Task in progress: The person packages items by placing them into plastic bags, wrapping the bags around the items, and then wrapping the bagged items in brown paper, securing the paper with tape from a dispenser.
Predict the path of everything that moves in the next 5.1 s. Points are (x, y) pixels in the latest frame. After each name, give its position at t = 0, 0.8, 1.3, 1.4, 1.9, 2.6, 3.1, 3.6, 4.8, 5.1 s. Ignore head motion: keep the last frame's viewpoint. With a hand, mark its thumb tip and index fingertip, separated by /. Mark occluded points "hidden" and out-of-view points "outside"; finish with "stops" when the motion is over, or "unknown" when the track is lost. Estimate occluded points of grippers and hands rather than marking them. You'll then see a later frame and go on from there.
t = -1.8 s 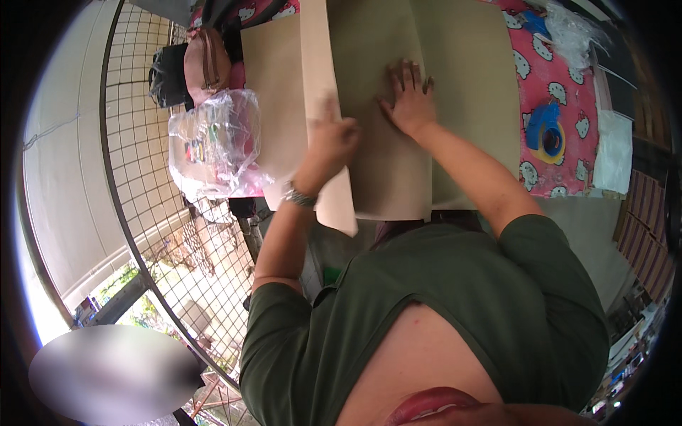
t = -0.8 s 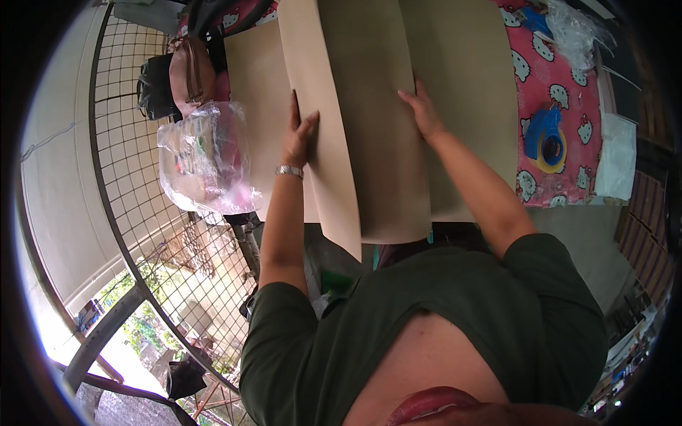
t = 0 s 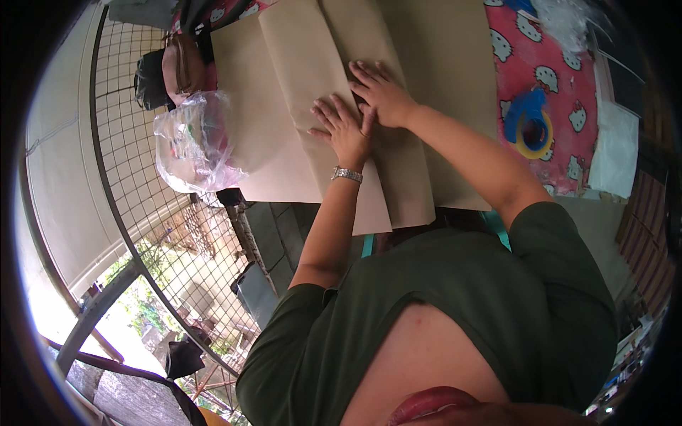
brown wrapping paper: (352, 106) (351, 98) (358, 113) (363, 111) (374, 105) (364, 98) (370, 86) (369, 87) (356, 98) (367, 95)
left hand: (371, 113)/(327, 96) (338, 112)/(320, 98) (301, 99)/(298, 87) (307, 98)/(296, 84) (324, 93)/(304, 76) (362, 90)/(325, 79) (378, 100)/(344, 84) (381, 99)/(351, 81) (367, 89)/(366, 95) (372, 90)/(371, 82)
right hand: (359, 103)/(350, 79) (378, 29)/(382, 32) (417, 83)/(409, 91) (418, 79)/(405, 92) (404, 87)/(427, 62) (365, 93)/(352, 64) (434, 133)/(433, 119) (391, 8)/(395, 18) (373, 103)/(372, 78) (395, 82)/(392, 62)

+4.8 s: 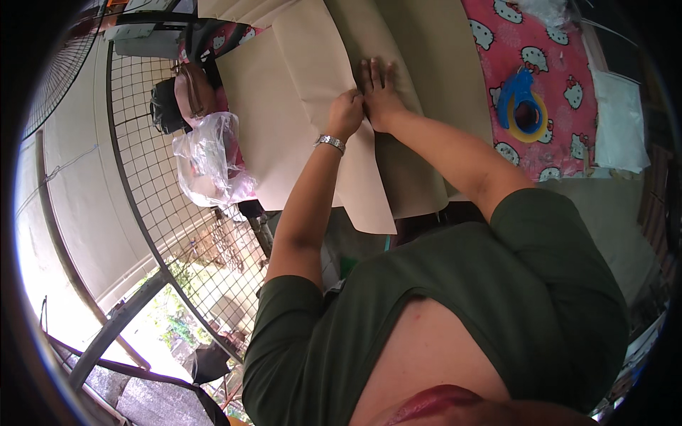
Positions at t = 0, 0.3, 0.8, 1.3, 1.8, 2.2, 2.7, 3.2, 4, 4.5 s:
brown wrapping paper: (352, 104) (363, 101) (371, 101) (367, 103) (369, 102) (371, 102) (374, 106) stops
blue tape dispenser with tape roll: (522, 108) (522, 108) (521, 99) (350, 52) (360, 55) (385, 135) (410, 177) (369, 116) (371, 161) (509, 116)
left hand: (360, 95)/(361, 100) (366, 96)/(365, 87) (362, 91)/(361, 69) (361, 88)/(337, 45) unknown
right hand: (369, 107)/(364, 84) (384, 85)/(379, 66) (504, 95)/(530, 70) (339, 39)/(353, 11) (332, 36)/(351, 25) (367, 115)/(382, 106) (387, 149)/(404, 153) (388, 143)/(376, 110) (390, 186)/(373, 165) (479, 124)/(488, 105)

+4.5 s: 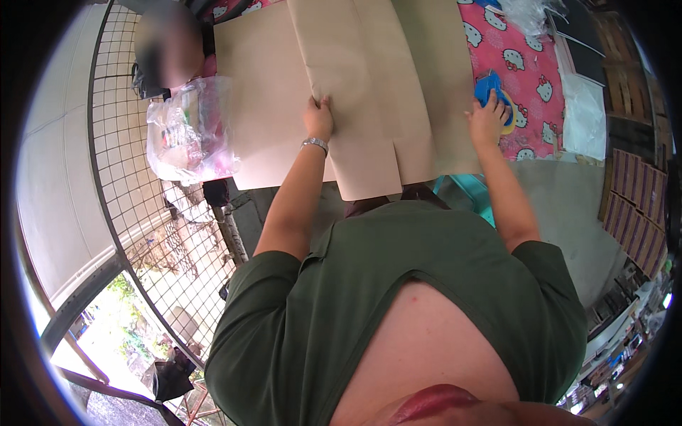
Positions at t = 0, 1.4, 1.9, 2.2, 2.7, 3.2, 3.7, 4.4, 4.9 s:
brown wrapping paper: (368, 87) (299, 92) (303, 92) (300, 95) (303, 95) (302, 99) (297, 90) (302, 99) (308, 109)
left hand: (325, 96)/(315, 96) (332, 152)/(332, 148) (351, 163)/(342, 150) (358, 159)/(354, 144) (355, 165)/(335, 151) (405, 173)/(385, 153) (311, 136)/(322, 137) (311, 139)/(317, 137) (330, 139)/(327, 133)
right hand: (467, 108)/(476, 93) (362, 114)/(370, 86) (401, 111)/(389, 103) (386, 118)/(370, 113) (391, 101)/(380, 100) (398, 159)/(387, 148) (352, 81)/(357, 86) (382, 150)/(381, 152) (324, 130)/(302, 123)

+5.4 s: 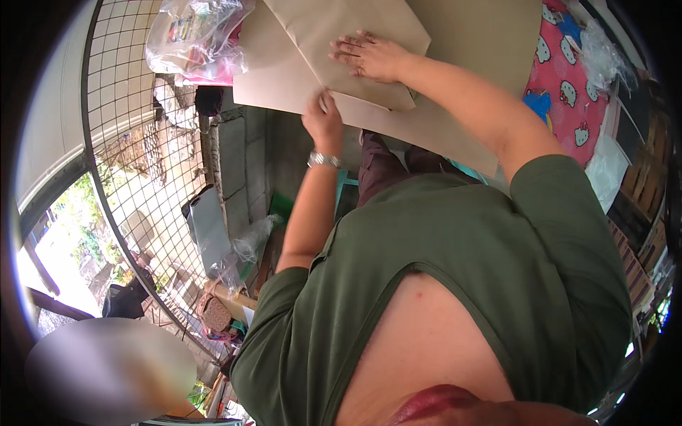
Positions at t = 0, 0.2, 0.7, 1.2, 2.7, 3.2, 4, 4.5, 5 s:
brown wrapping paper: (346, 37) (335, 31) (343, 27) (343, 31) (332, 4) (326, 10) (314, 7) (320, 28) (324, 32)
left hand: (333, 95)/(325, 89) (344, 89)/(335, 63) (346, 92)/(342, 66) (352, 94)/(344, 65) (360, 87)/(361, 63) (355, 71)/(350, 69) (342, 83)/(337, 81) (317, 87)/(307, 78) (311, 86)/(282, 87)
right hand: (354, 76)/(334, 58) (388, 69)/(358, 54) (372, 75)/(340, 52) (372, 66)/(342, 49) (379, 47)/(376, 57) (372, 83)/(371, 78) (367, 64)/(364, 45) (338, 79)/(339, 68) (338, 70)/(318, 71)

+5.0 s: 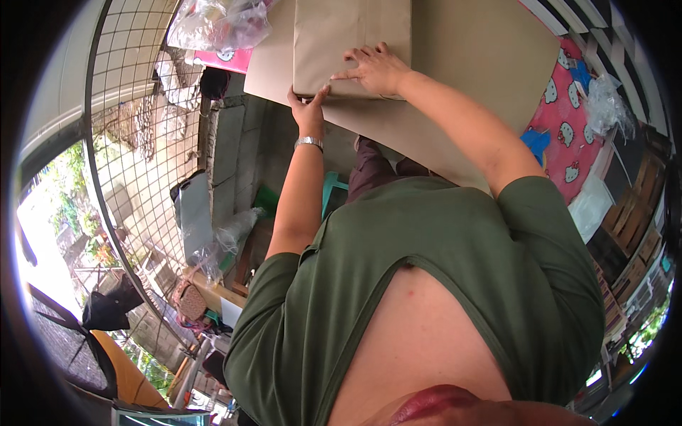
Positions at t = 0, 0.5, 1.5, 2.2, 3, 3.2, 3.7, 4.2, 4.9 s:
brown wrapping paper: (352, 37) (356, 36) (354, 17) (354, 23) (358, 26) (353, 23) (388, 86) (398, 87) (409, 116)
blue tape dispenser with tape roll: (535, 145) (530, 156) (321, 95) (356, 95) (506, 70) (526, 95) (536, 102) stops
left hand: (328, 88)/(297, 83) (330, 84)/(299, 83) (335, 83)/(301, 83) (337, 86)/(302, 82) (414, 105)/(407, 68) (331, 65)/(296, 54) (360, 118)/(364, 128) (332, 94)/(347, 91) (289, 134)/(278, 86)
right hand: (359, 77)/(338, 75) (516, 145)/(541, 140) (329, 84)/(320, 62) (375, 90)/(359, 66) (502, 85)/(507, 70) (492, 93)/(511, 76) (446, 70)/(463, 75) (451, 85)/(450, 75) (509, 189)/(536, 120)

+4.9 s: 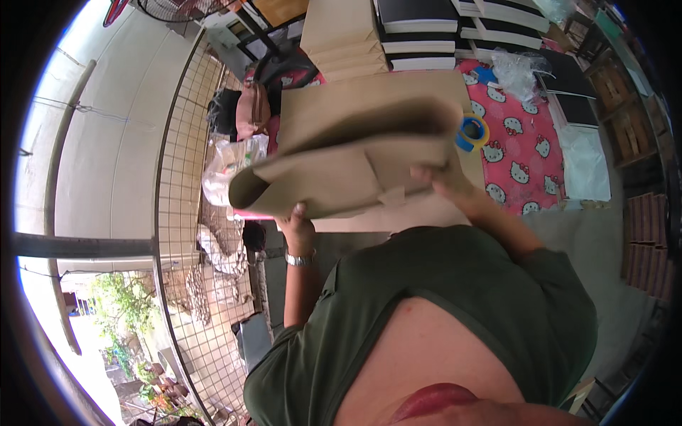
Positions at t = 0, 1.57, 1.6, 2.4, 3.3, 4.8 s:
brown wrapping paper: (350, 170) (428, 105) (426, 105) (366, 145) (358, 162) (353, 170)
black item in clear plastic bag: hidden (424, 114) (422, 114) (373, 158) hidden hidden
left hand: (300, 207)/(291, 190) (412, 34)/(438, 50) (410, 37)/(436, 53) (315, 148)/(340, 157) (322, 168)/(325, 162) (339, 215)/(344, 210)
right hand: (418, 166)/(414, 126) (405, 200)/(451, 140) (406, 199)/(450, 138) (440, 145)/(419, 155) (380, 138)/(383, 126) (385, 200)/(397, 176)

